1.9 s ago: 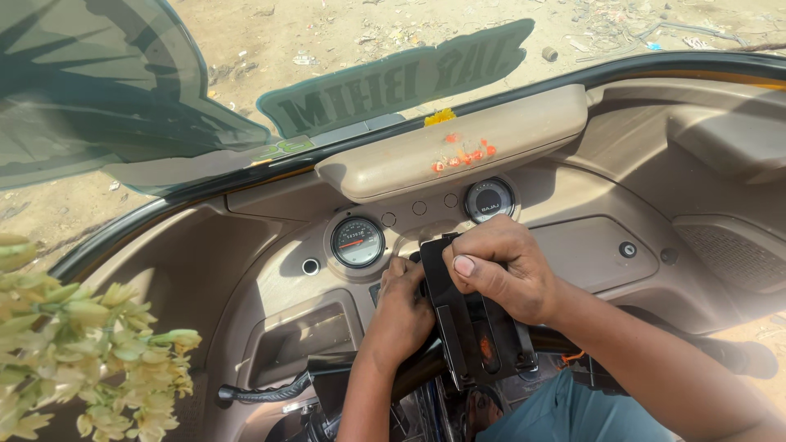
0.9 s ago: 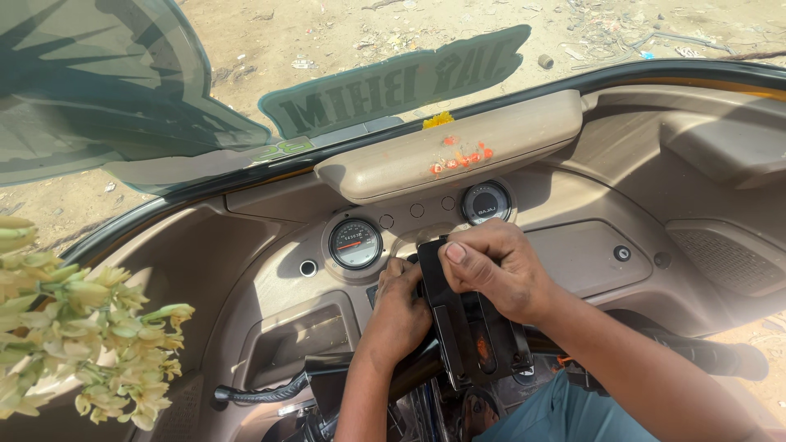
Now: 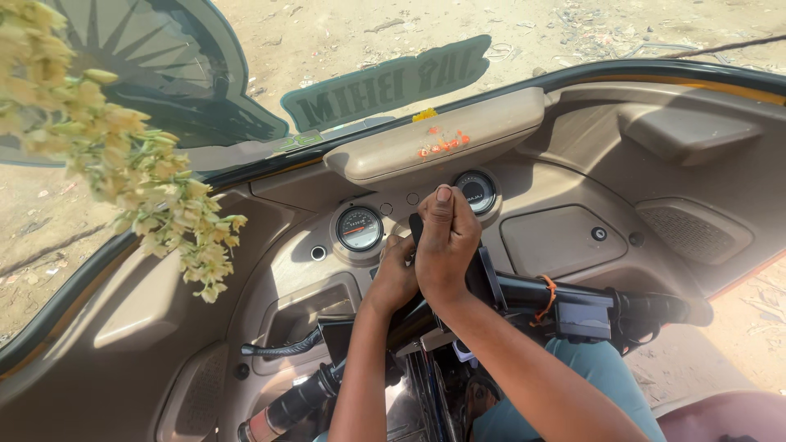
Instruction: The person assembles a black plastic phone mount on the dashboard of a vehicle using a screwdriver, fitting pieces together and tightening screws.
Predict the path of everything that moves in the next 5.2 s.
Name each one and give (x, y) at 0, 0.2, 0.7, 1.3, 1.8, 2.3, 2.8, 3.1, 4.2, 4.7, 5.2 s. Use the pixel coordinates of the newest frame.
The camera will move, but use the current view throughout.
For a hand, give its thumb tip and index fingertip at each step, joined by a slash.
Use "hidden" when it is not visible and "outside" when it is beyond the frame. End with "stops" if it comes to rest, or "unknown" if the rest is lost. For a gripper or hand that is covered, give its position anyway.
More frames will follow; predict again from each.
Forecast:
black plastic phone mount: (473, 276) (444, 293) (469, 298) (459, 268) (452, 269) (466, 279) (454, 279) (463, 279) (460, 287) (460, 287) (446, 275)
left hand: (429, 264)/(428, 242) (416, 261)/(426, 231) (455, 243)/(448, 217) (411, 233)/(421, 194) (434, 240)/(442, 208) (456, 242)/(462, 222) (448, 245)/(460, 228) (437, 239)/(452, 225) (445, 250)/(460, 225) (441, 250)/(453, 247) (410, 242)/(420, 202)
right hand: (443, 189)/(428, 218) (428, 210)/(415, 210) (440, 188)/(428, 201) (457, 244)/(446, 220) (430, 240)/(441, 212) (441, 207)/(451, 246) (464, 194)/(458, 230) (429, 196)/(445, 231) (473, 191)/(466, 225) (431, 242)/(461, 259) (463, 191)/(456, 228)

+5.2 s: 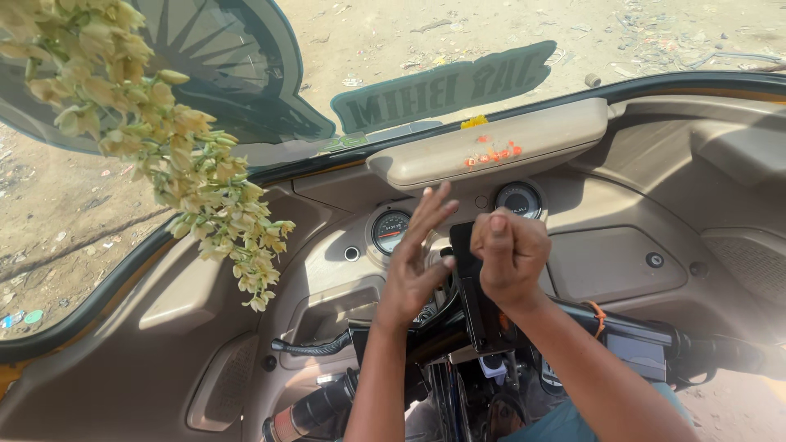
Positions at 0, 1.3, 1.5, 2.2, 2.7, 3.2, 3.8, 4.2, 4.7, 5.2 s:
left hand: (445, 261)/(457, 222) (439, 250)/(449, 245) (460, 251)/(467, 252) (453, 240)/(459, 262) (460, 251)/(467, 243) (458, 253)/(461, 236) (471, 254)/(474, 237) (471, 256)/(475, 234) (461, 242)/(467, 229) (465, 242)/(475, 225)
right hand: (505, 217)/(494, 251) (498, 224)/(512, 245) (489, 240)/(497, 252) (489, 237)/(494, 254) (488, 232)/(498, 251) (497, 235)/(499, 226) (485, 237)/(500, 230) (486, 240)/(496, 234) (487, 239)/(498, 235) (488, 236)/(490, 233)

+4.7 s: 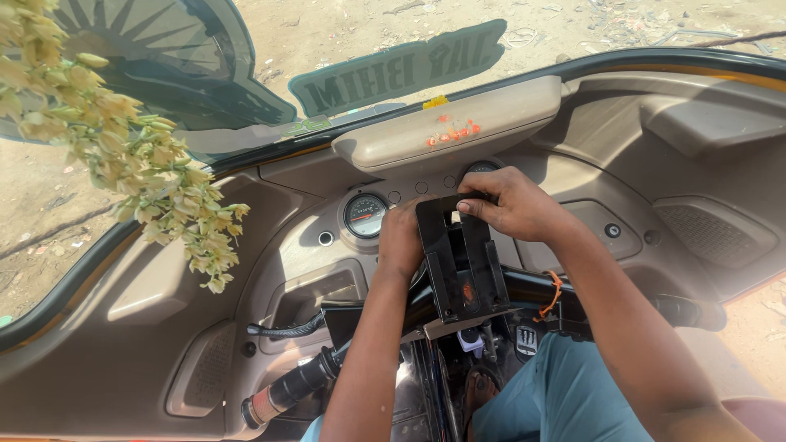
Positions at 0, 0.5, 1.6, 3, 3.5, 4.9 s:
left hand: (434, 216)/(439, 202) (437, 215)/(446, 198) (425, 229)/(434, 230) (421, 230)/(436, 226) (400, 212)/(427, 216) (443, 219)/(437, 211)

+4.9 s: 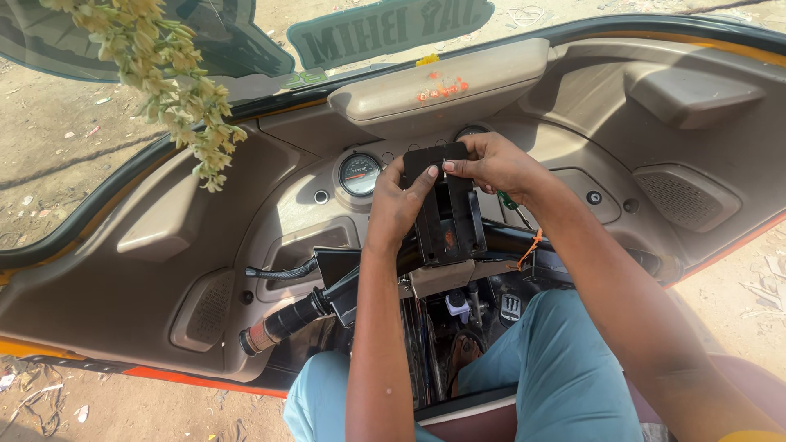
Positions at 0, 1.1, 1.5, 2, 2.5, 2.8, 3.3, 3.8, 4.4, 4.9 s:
green-handled screwdriver: (507, 201) (545, 170) (519, 161) (489, 152) (512, 142) (500, 145) (518, 145) (558, 238) (513, 239) (505, 235)
left hand: (435, 170)/(430, 164) (433, 196)/(437, 190) (438, 188)/(440, 184) (436, 189)/(437, 185) (432, 193)/(432, 183) (433, 189)/(432, 175) (426, 190)/(429, 178) (397, 165)/(395, 201) (408, 171)/(405, 201) (411, 173)/(418, 190)
right hand: (445, 165)/(454, 169) (529, 93)/(520, 127) (502, 103)/(492, 133) (509, 110)/(492, 138) (566, 79)/(536, 110) (562, 78)/(538, 102) (592, 85)/(564, 105) (648, 187)/(589, 219) (537, 179)/(512, 207) (465, 160)/(458, 189)

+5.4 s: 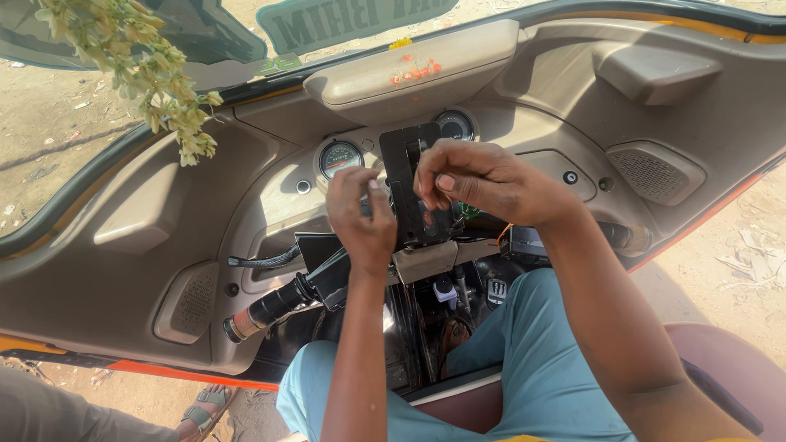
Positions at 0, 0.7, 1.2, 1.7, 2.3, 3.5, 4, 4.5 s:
green-handled screwdriver: (467, 209) hidden hidden (474, 196) hidden (451, 195) (458, 193) hidden
left hand: (372, 179)/(376, 170) (492, 207)/(485, 197) (495, 216)/(481, 180) (463, 196)/(480, 185) (457, 180)/(476, 162) (471, 217)/(471, 199) (479, 208)/(469, 195) (474, 215)/(480, 202)
right hand: (438, 185)/(426, 194) (480, 164)/(494, 204) (482, 194)/(517, 199) (511, 130)/(505, 178) (452, 160)/(474, 197) (440, 218)/(444, 192) (457, 159)/(437, 177) (474, 140)/(489, 183)

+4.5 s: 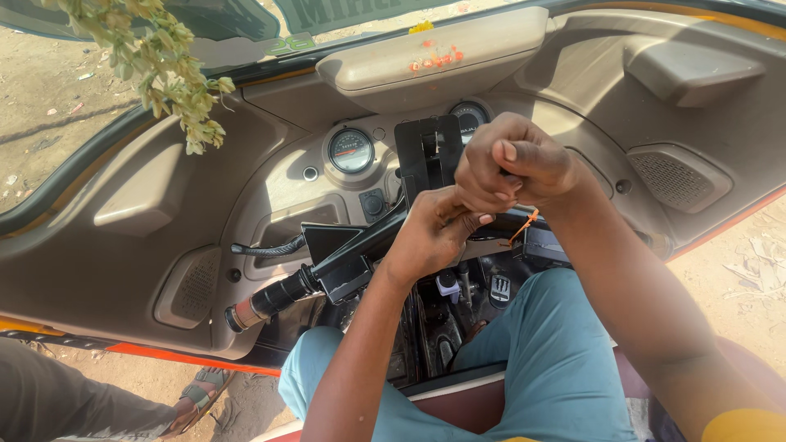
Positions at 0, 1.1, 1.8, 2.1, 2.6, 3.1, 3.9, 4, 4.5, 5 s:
green-handled screwdriver: hidden hidden hidden (462, 176) (460, 174) hidden hidden hidden (483, 222) (484, 218)
left hand: (493, 218)/(500, 205) (460, 209)/(479, 205) (468, 190)/(487, 207) (472, 203)/(478, 197) (481, 216)/(478, 184) (488, 225)/(494, 221) (489, 218)/(496, 215) (488, 218)/(497, 211) (491, 226)/(499, 197) (493, 215)/(503, 202)
right hand: (505, 143)/(516, 189) (463, 198)/(473, 237) (486, 146)/(481, 199) (447, 187)/(434, 185) (449, 192)/(453, 158) (489, 202)/(506, 231) (496, 186)/(527, 220) (498, 188)/(538, 211) (537, 162)/(514, 203) (481, 174)/(519, 205)

